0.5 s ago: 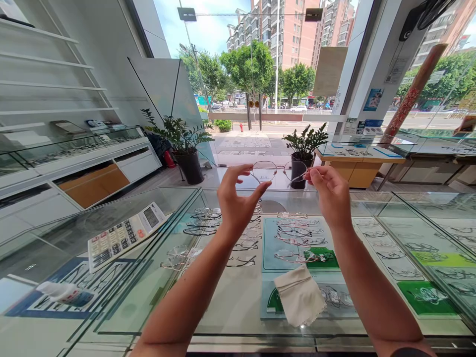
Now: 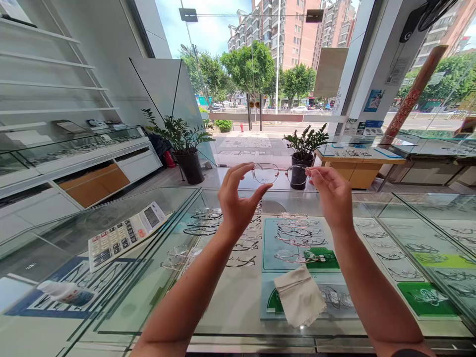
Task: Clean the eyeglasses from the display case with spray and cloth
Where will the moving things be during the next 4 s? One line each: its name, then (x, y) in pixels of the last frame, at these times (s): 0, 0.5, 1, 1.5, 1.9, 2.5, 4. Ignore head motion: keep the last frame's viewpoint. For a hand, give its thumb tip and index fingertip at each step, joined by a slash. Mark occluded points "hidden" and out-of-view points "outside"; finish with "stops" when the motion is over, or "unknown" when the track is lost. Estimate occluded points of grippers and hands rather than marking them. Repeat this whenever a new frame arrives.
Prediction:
thin metal-rimmed round eyeglasses: (283, 174) (282, 174) (281, 173) (284, 183) (291, 201) (273, 270) hidden
left hand: (271, 184)/(255, 167) (269, 184)/(255, 165) (268, 183)/(256, 165) (284, 195)/(275, 174) (284, 205)/(282, 178) (238, 280)/(233, 267) (188, 242)/(194, 239)
right hand: (312, 171)/(309, 172) (311, 174)/(306, 173) (312, 174)/(305, 174) (300, 186)/(296, 186) (297, 199)/(296, 205) (268, 264)/(268, 260) (343, 298)/(339, 292)

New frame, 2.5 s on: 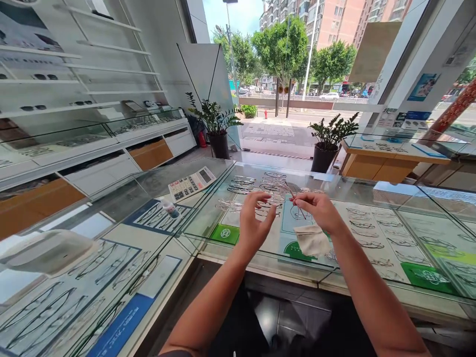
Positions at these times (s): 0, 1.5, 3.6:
dark-framed eyeglasses: (239, 188) (242, 190) (287, 180)
left hand: (275, 205)/(272, 197) (231, 193)/(234, 193) (288, 179)/(285, 182)
right hand: (294, 200)/(292, 202) (343, 245)/(341, 244) (281, 323)/(282, 330)

